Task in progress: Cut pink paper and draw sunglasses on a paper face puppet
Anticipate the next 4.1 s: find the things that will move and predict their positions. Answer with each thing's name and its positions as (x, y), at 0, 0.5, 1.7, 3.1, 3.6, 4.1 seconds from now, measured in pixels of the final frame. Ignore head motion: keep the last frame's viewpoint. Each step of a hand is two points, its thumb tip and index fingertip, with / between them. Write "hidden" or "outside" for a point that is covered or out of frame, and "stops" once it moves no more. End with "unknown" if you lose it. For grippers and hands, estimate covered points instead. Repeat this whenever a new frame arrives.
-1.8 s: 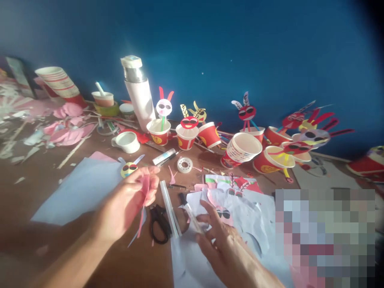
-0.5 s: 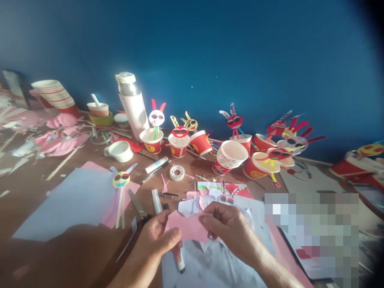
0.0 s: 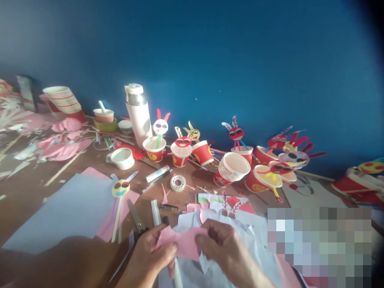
pink paper piece: (180, 242) (178, 226) hidden (144, 195) (177, 191) (183, 189)
black-handled scissors: (138, 224) (138, 224) (138, 224) (163, 236) (184, 241) (203, 246)
left hand: (179, 246)/(177, 250) (185, 244)/(186, 247) unknown
right hand: (197, 236)/(204, 251) (184, 245)/(191, 250) (172, 232)/(170, 244) (162, 256)/(163, 242) unknown

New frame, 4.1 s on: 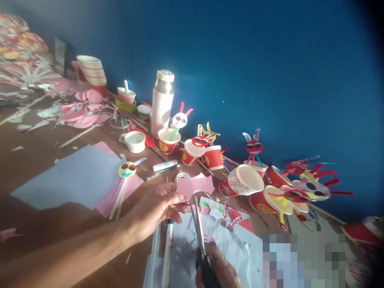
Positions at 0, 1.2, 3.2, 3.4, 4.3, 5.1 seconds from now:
pink paper piece: (194, 186) (202, 205) (188, 214) (190, 213) (205, 212) (197, 214)
black-handled scissors: (202, 248) (201, 250) hidden (224, 248) (221, 223) (217, 219)
left hand: (189, 196)/(188, 198) (192, 217)/(190, 219) (192, 223)/(187, 227) (194, 220)/(186, 226) (211, 239)/(200, 237) (205, 234)/(197, 234)
right hand: (200, 259)/(194, 257) outside/(196, 257) unknown

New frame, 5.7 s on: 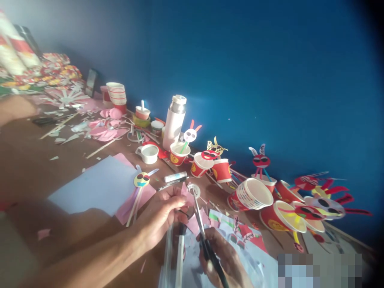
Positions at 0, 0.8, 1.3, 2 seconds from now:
pink paper piece: (188, 197) (189, 202) (189, 208) (188, 203)
left hand: (189, 199)/(185, 199) (192, 206)/(188, 207) stops

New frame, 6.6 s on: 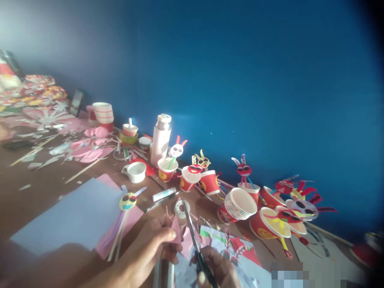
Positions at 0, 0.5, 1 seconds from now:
pink paper piece: (176, 231) (169, 209) (157, 224)
left hand: (178, 230)/(173, 233) (167, 209)/(163, 206) (162, 227)/(154, 225)

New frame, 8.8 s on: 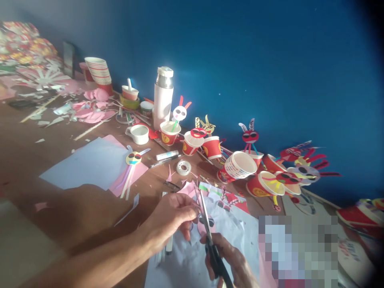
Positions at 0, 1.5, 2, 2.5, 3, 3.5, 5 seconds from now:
pink paper piece: (196, 210) (124, 189) (129, 195) (148, 196) (154, 194) (190, 218) (207, 230)
black-handled scissors: (209, 238) (158, 215) (146, 214) (145, 207) (138, 219) (144, 205) (144, 205)
left hand: (201, 212)/(197, 214) (126, 190)/(125, 191) (136, 195)/(134, 201) (151, 196)/(147, 203) (156, 194)/(155, 199) (191, 213)/(189, 226) (203, 248)/(206, 240)
right hand: (216, 270)/(203, 242) (154, 231)/(158, 225) (136, 228)/(138, 225) (138, 223)/(145, 219) (150, 219)/(154, 214) (193, 224)/(193, 233) (213, 234)/(210, 237)

